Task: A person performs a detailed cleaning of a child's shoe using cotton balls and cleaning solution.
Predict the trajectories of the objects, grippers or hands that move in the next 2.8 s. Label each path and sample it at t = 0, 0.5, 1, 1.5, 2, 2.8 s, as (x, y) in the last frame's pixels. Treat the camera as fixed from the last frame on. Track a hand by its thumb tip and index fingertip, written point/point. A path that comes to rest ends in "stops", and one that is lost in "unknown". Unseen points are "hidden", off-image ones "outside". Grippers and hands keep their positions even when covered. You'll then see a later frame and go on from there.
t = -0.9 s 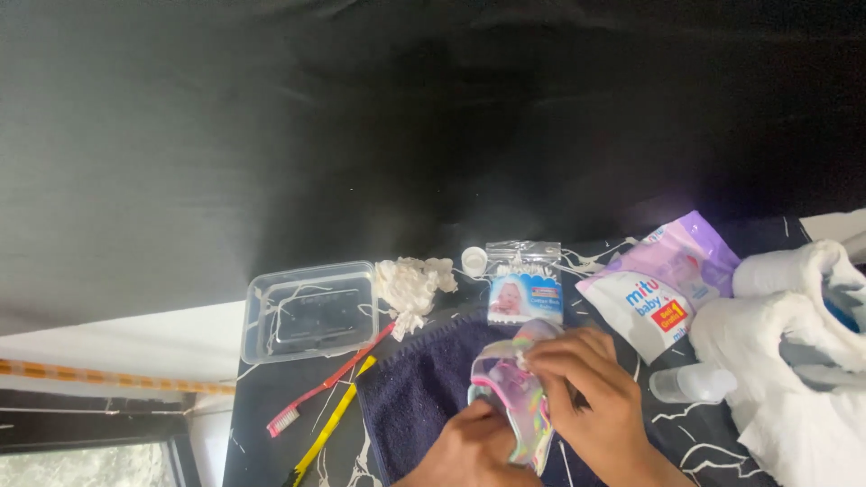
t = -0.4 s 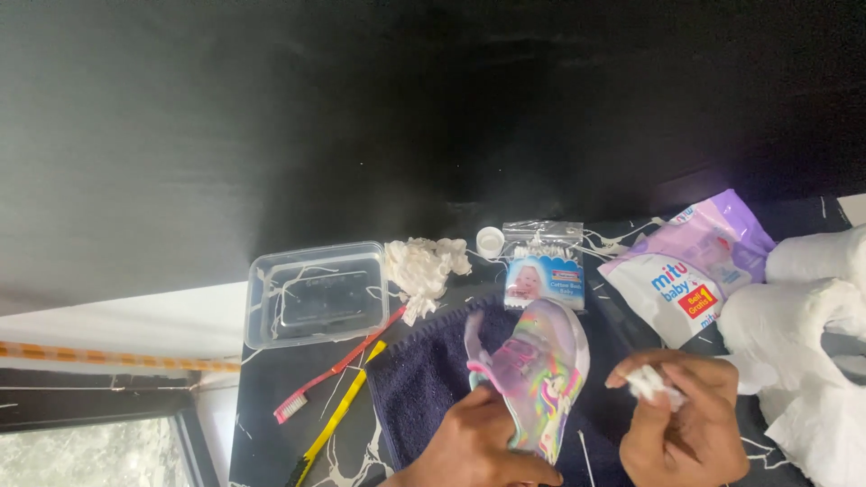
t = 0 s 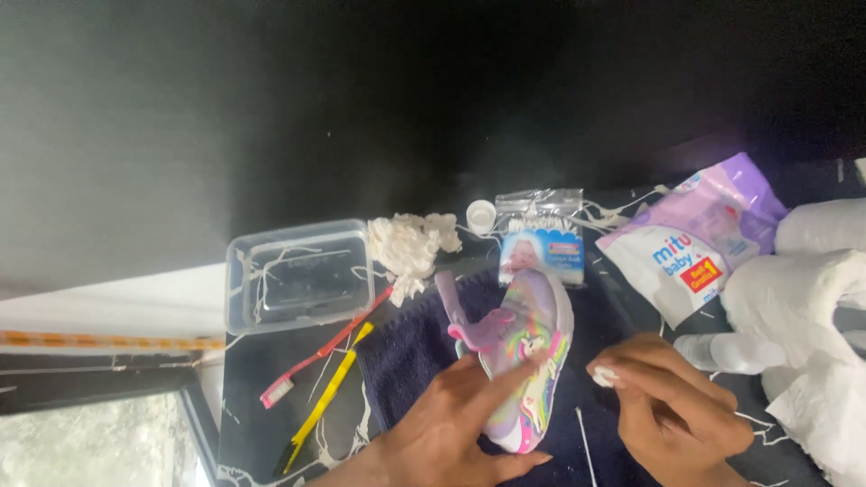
small white cotton wad: (606, 376) (539, 359) (529, 430) (546, 445) (567, 396) (621, 361)
left hand: (542, 454)/(537, 360) (539, 440)/(526, 347) (524, 438)/(526, 343) (527, 442)/(517, 336) (521, 433)/(521, 336) (518, 433)/(545, 348)
right hand: (613, 363)/(606, 361) (555, 365)/(547, 366) (537, 428)/(527, 424) (524, 441)/(521, 438) (531, 380)/(537, 381) (596, 346)/(603, 339)

